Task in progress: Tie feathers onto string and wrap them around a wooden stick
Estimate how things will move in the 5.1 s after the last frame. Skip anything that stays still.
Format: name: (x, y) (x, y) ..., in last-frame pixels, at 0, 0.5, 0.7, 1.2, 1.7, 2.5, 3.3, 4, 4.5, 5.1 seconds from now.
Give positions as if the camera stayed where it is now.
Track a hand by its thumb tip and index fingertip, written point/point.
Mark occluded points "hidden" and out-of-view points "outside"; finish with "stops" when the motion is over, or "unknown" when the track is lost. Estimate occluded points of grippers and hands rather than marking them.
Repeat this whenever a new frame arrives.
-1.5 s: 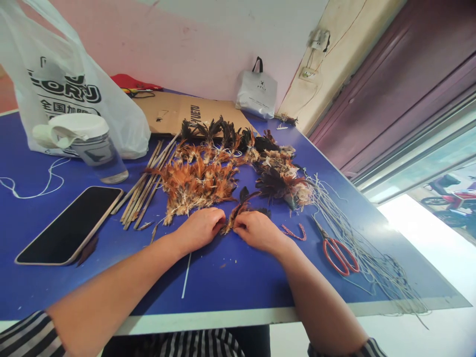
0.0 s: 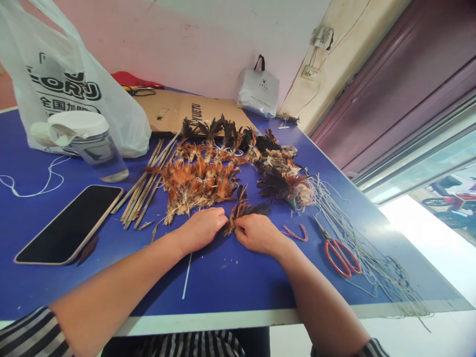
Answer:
small brown and black feather bunch: (237, 211) (239, 212) (240, 212) (238, 214) (238, 209) (235, 211) (248, 187) (219, 185) (224, 184) (245, 174)
left hand: (222, 224)/(222, 229) (219, 224)/(221, 230) (219, 222)/(222, 228) (233, 228)/(230, 234) (240, 231)/(235, 235) (234, 232)/(228, 237) (241, 230)/(242, 231) (233, 211)/(229, 212) (236, 214)/(233, 220) (162, 218)/(165, 195)
right hand: (239, 230)/(241, 235) (241, 230)/(242, 234) (240, 229)/(242, 233) (239, 229)/(242, 234) (241, 232)/(242, 235) (243, 232)/(244, 238) (245, 222)/(246, 224) (229, 219)/(228, 219) (232, 221)/(233, 224) (246, 198)/(248, 203)

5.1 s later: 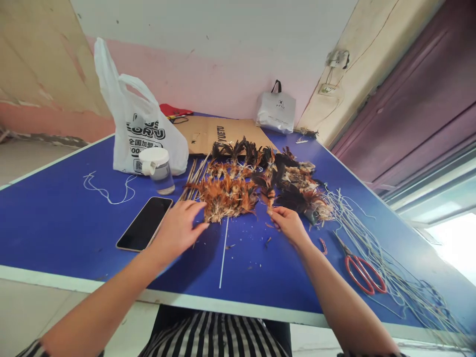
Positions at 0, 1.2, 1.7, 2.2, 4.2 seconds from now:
black smartphone: (145, 223) (139, 211) (171, 211) (203, 141) (198, 157)
bundle of wooden sticks: (193, 182) (193, 182) (193, 182) (193, 182) (150, 236)
left hand: (207, 224)/(208, 207) (146, 222)/(116, 197) (168, 215)/(149, 195) (210, 148)/(184, 134) (155, 235)/(165, 224)

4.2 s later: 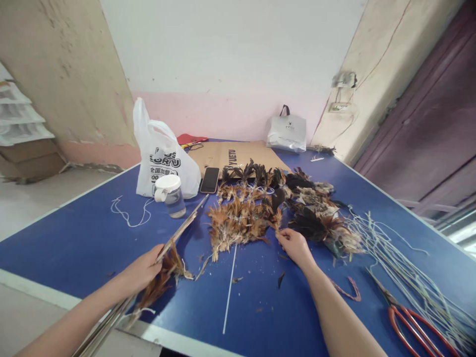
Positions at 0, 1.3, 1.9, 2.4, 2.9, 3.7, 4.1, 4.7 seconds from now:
small brown and black feather bunch: (276, 215) (271, 224) (271, 224) (271, 224) (267, 217) (258, 228) hidden hidden
bundle of wooden sticks: (155, 264) (161, 235) (168, 233) (163, 237) (166, 240) (168, 249) stops
single wooden stick: hidden hidden hidden hidden hidden (162, 277) (213, 275) (238, 219)
left hand: (162, 261)/(172, 250) (190, 215)/(192, 212) (194, 210)/(196, 209) (188, 219)/(188, 218) (177, 224)/(178, 228) (191, 235)/(189, 240) (239, 248)/(235, 252) (209, 225)/(213, 212)
right hand: (277, 235)/(278, 239) (194, 236)/(193, 238) (182, 239)/(183, 235) (221, 214)/(226, 204) (277, 221)/(275, 217) (266, 229)/(263, 228) (255, 221)/(251, 223) (283, 216)/(282, 218)

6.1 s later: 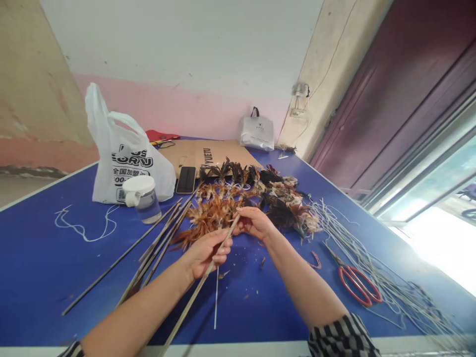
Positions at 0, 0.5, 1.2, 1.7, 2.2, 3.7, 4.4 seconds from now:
single wooden stick: (203, 281) (179, 247) (181, 257) (208, 295) (214, 291) (217, 284) (217, 287)
black feather bunch: (228, 171) (227, 167) (222, 162) (252, 197) (250, 199) (252, 205) (259, 208)
left hand: (229, 233)/(235, 232) (191, 214)/(195, 207) (202, 217)/(206, 213) (239, 240)/(239, 234) (246, 235)/(243, 233) (242, 237)/(241, 231) (245, 236)/(245, 239)
right hand: (237, 207)/(233, 216) (224, 177)/(225, 179) (222, 178)/(226, 181) (244, 220)/(249, 226) (242, 224)/(247, 231) stops

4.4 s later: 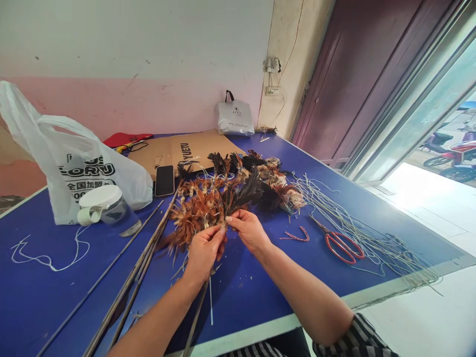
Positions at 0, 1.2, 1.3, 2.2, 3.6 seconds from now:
single wooden stick: (205, 288) (206, 286) (205, 289) (203, 277) (201, 276)
black feather bunch: (238, 197) (238, 197) (238, 197) (228, 196) (224, 193)
left hand: (228, 229)/(230, 231) (230, 228)/(228, 235) (230, 229)/(226, 238) (221, 227)/(220, 230) (217, 226)/(219, 229)
right hand: (226, 218)/(233, 221) (224, 220)/(229, 223) (223, 220)/(228, 223) (333, 216)/(332, 216) (352, 190)/(352, 187)

